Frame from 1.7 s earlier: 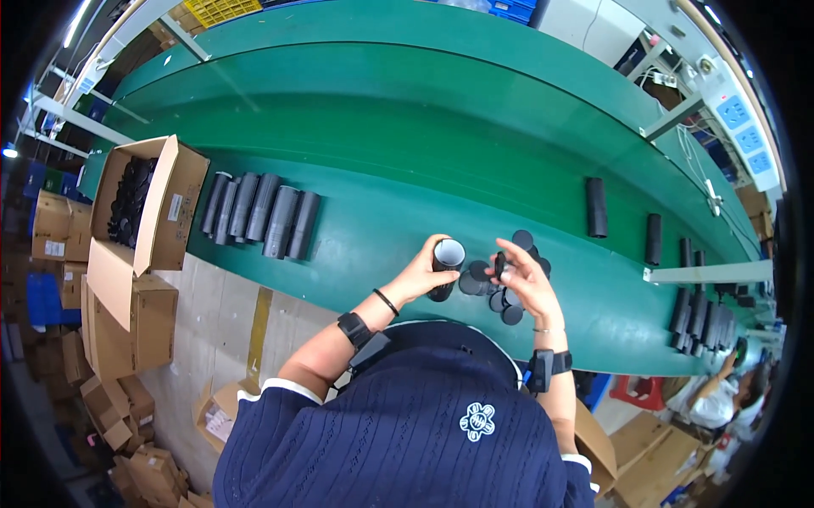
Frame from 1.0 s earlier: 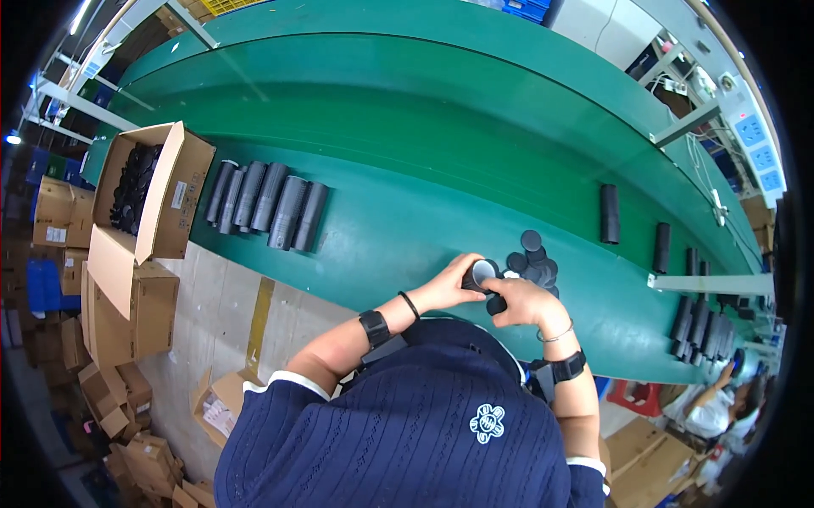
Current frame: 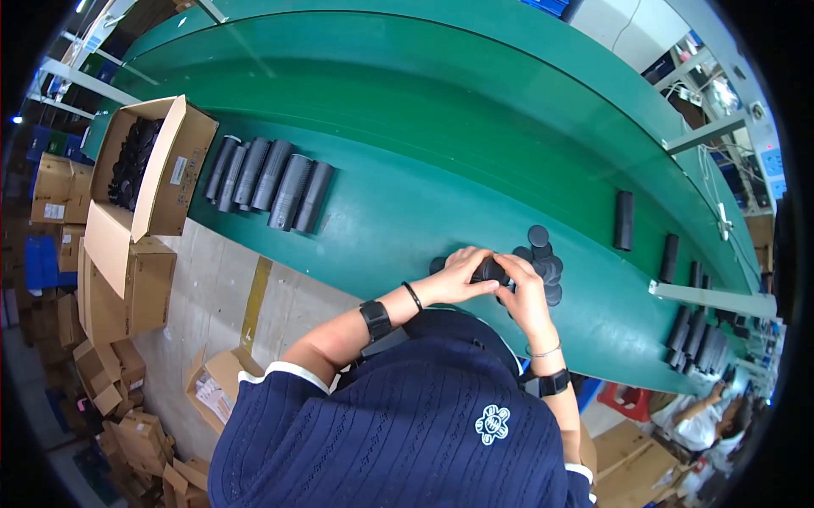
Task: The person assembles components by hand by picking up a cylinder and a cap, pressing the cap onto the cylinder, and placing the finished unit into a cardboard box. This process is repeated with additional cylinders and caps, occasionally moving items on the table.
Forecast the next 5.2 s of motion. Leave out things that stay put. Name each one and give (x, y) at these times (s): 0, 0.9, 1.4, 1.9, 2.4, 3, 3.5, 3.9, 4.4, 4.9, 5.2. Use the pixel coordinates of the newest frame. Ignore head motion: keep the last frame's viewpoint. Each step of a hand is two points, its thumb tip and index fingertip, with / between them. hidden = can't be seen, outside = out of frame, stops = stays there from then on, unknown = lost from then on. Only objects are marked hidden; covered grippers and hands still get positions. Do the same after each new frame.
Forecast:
black cylindrical tube: (464, 269) (466, 269) (465, 269) (465, 268) (463, 272) (458, 275) (450, 273) (453, 254) (456, 230) (463, 223) (454, 226)
round black cap: (492, 269) (494, 270) (490, 270) (486, 269) (464, 268) (457, 271) (449, 269) (465, 248) (466, 200) (477, 192) hidden
left hand: (495, 289)/(492, 252) (492, 282)/(492, 254) (491, 283)/(490, 255) (489, 281)/(489, 257) (473, 283)/(477, 242) (466, 290)/(472, 242) (462, 283)/(464, 234) (453, 281)/(462, 234) (471, 232)/(460, 226) (468, 226)/(453, 178) (518, 323)/(528, 313)
right hand: (495, 288)/(499, 257) (488, 291)/(497, 259) (488, 290)/(491, 257) (484, 290)/(488, 260) (474, 267)/(466, 251) (467, 264)/(457, 254) (464, 259)/(451, 249) (487, 246)/(471, 235) (517, 374)/(514, 367) (497, 468)/(496, 464) (504, 482)/(503, 480)

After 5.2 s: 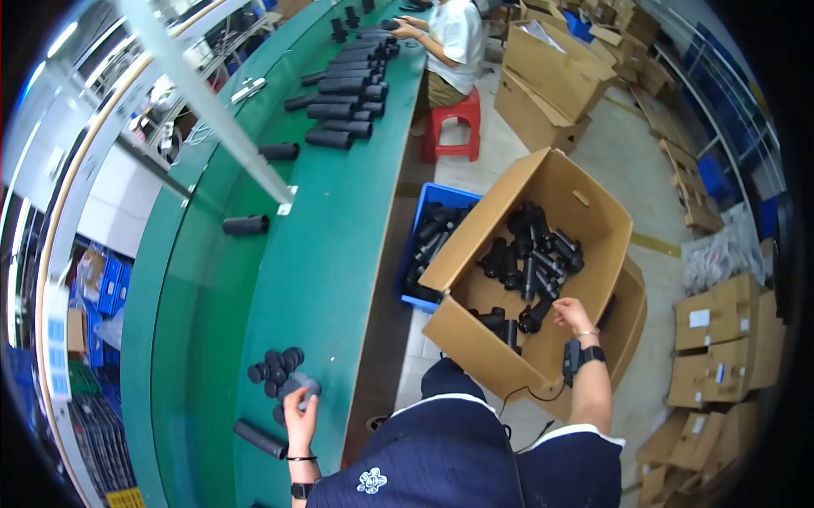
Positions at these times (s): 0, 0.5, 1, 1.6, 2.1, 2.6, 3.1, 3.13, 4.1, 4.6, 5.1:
black flanged tube assembly: hidden hidden hidden (538, 262) (328, 384) (211, 409) (210, 408) (209, 410) (200, 390) stops
black flanged tube assembly: hidden hidden hidden (549, 296) (345, 428) (236, 357) (208, 306) (209, 310) (207, 294) stops
black flanged tube assembly: hidden hidden hidden hidden hidden hidden hidden hidden hidden (521, 309) (538, 312)
left hand: (314, 400)/(306, 390) (428, 354)/(423, 344) (432, 349)/(426, 340) (447, 311)/(450, 306) (310, 375)/(322, 356) (208, 409)/(192, 405) (212, 399)/(197, 410) (212, 400)/(198, 411) (246, 402)/(245, 397) (320, 364)/(324, 362) (428, 322)/(431, 322)
right hand: (555, 303)/(553, 305) (521, 278)/(518, 273) (505, 276)/(500, 272) (554, 301)/(548, 279) (377, 399)/(347, 400) (252, 355)/(237, 348) (225, 319)/(219, 318) (225, 322)/(220, 321) (372, 311)/(374, 308) (542, 303)/(546, 303) (524, 327)/(535, 317)

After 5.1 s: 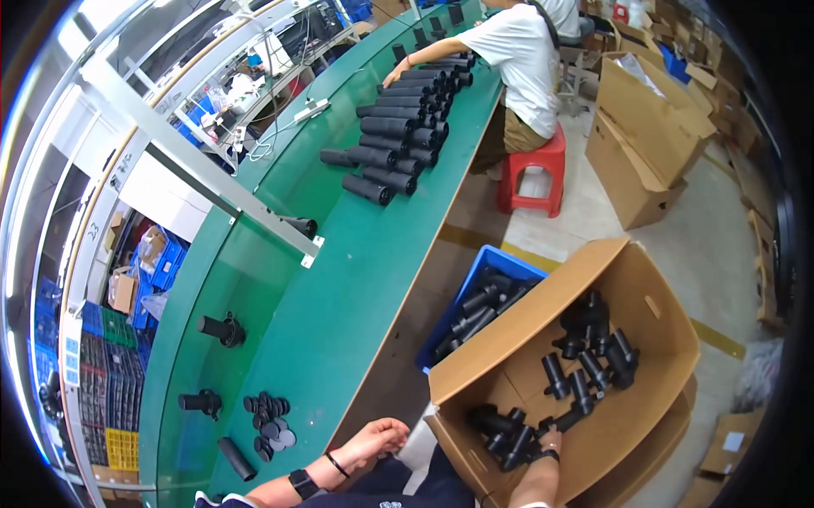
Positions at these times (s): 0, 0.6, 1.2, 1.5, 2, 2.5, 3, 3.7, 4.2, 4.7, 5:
black cylindrical tube: (237, 458) (237, 458) (237, 458) (237, 458) (237, 458) (237, 458) (237, 458) (237, 458) (237, 458) (216, 475) (173, 490)
round black cap: hidden hidden hidden hidden hidden hidden hidden hidden hidden (210, 457) (166, 476)
black flanged tube assembly: (562, 420) (550, 431) (441, 438) (376, 433) (304, 463) (189, 498) outside (172, 467) stops
black flanged tube assembly: (555, 377) (555, 377) (555, 377) (537, 383) (569, 399) (221, 477) (153, 489) (169, 437) stops
left hand: (402, 430)/(407, 430) (453, 431)/(459, 430) (437, 398)/(447, 393) (359, 396)/(373, 394) (277, 435)/(287, 422) (173, 487)/(174, 477) (161, 498)/(154, 498) (182, 460)/(170, 462) (181, 457)/(163, 461) (227, 488)/(228, 475) (187, 492)/(191, 490)
right hand: (539, 434)/(556, 424) (559, 434)/(560, 425) (544, 398)/(545, 382) (539, 397)/(539, 395) (554, 400)/(566, 402) (264, 495)/(263, 484) (188, 486)/(183, 476) (205, 435)/(203, 435) (219, 444)/(211, 433) (228, 478)/(230, 464) (222, 487)/(221, 480)

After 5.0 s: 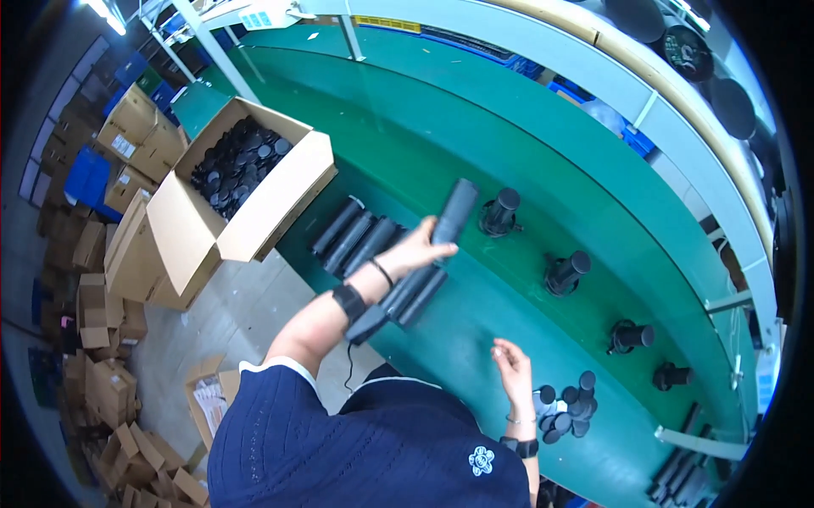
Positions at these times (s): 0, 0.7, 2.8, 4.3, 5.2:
black cylindrical tube: (453, 216) (441, 191) (488, 235) stops
black cylindrical tube: (422, 297) (422, 297) (481, 337) (483, 336) (498, 366)
round black cap: hidden hidden (484, 343) (538, 391) (549, 363)
left hand: (457, 250)/(443, 228) (448, 253)/(441, 234) (480, 348)/(481, 340) (484, 350)/(489, 324) (494, 387)/(519, 360)
right hand: (495, 352)/(499, 336) (486, 401)/(488, 395) (488, 354)/(490, 345) (533, 388)/(551, 385) (566, 371)/(560, 346)

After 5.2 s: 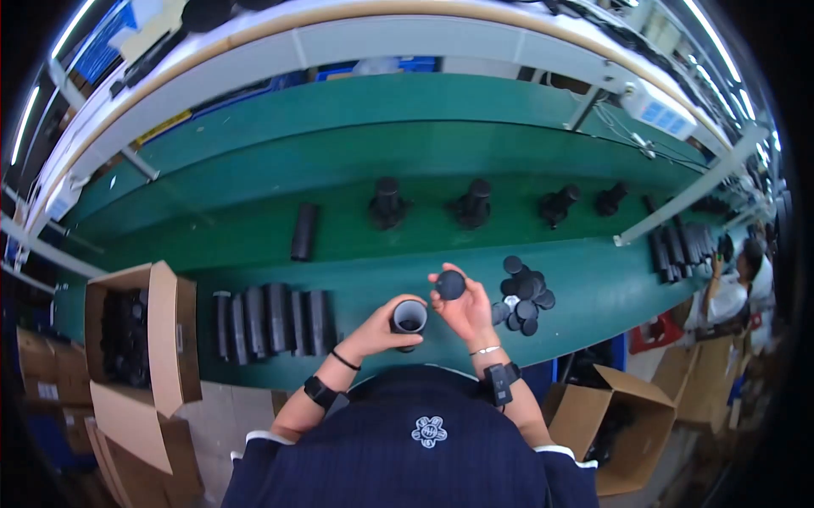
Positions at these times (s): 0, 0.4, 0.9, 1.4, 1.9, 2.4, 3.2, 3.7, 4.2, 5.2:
black cylindrical tube: (408, 323) (411, 327) (409, 333) (403, 322) (382, 335) (374, 333) (374, 329) (378, 330) (375, 328) (292, 224)
round black cap: (450, 284) (439, 295) (440, 308) (430, 310) (417, 324) (419, 321) (411, 332) (406, 331) (412, 322) hidden
left hand: (422, 340)/(424, 304) (420, 340)/(421, 307) (419, 332)/(406, 306) (420, 335)/(409, 303) (429, 343)/(420, 308) (430, 336)/(420, 309) (421, 341)/(409, 306) (419, 340)/(404, 300) (408, 342)/(400, 308) (311, 247)/(293, 226)
right hand: (470, 278)/(447, 265) (459, 287)/(436, 275) (452, 306)/(435, 290) (431, 325)/(425, 296) (426, 339)/(415, 311) (426, 336)/(416, 310) (414, 329)/(404, 318) (411, 324)/(400, 316) (410, 306)/(403, 308) (464, 334)/(459, 332)

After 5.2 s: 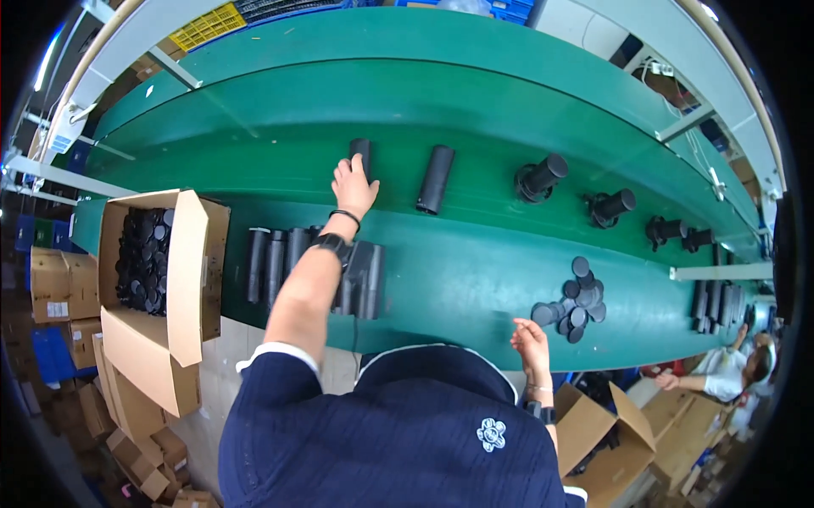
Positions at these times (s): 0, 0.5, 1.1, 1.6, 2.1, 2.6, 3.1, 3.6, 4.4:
black cylindrical tube: (360, 163) (390, 206) stops
black cylindrical tube: (370, 281) (375, 297) (423, 297) (437, 301) (432, 304) (421, 299) (449, 304) (456, 307) (444, 308)
round black cap: (542, 314) (539, 314) (535, 322) (515, 320) (508, 321) (497, 323) (508, 343) (486, 322) (465, 316)
left hand: (373, 186)/(355, 159) (388, 286)/(378, 273) (439, 301)/(429, 271) (453, 308)/(446, 272) (448, 306)/(440, 274) (440, 302)/(430, 272) (460, 324)/(460, 289) (463, 327)/(466, 287) (470, 332)/(473, 291)
right hand: (519, 325)/(514, 320) (529, 325)/(546, 306) (552, 325)/(529, 298) (536, 313)/(514, 288) (531, 316)/(507, 288) (520, 314)/(493, 292) (531, 347)/(508, 311) (479, 336)/(481, 298) (467, 334)/(470, 298)

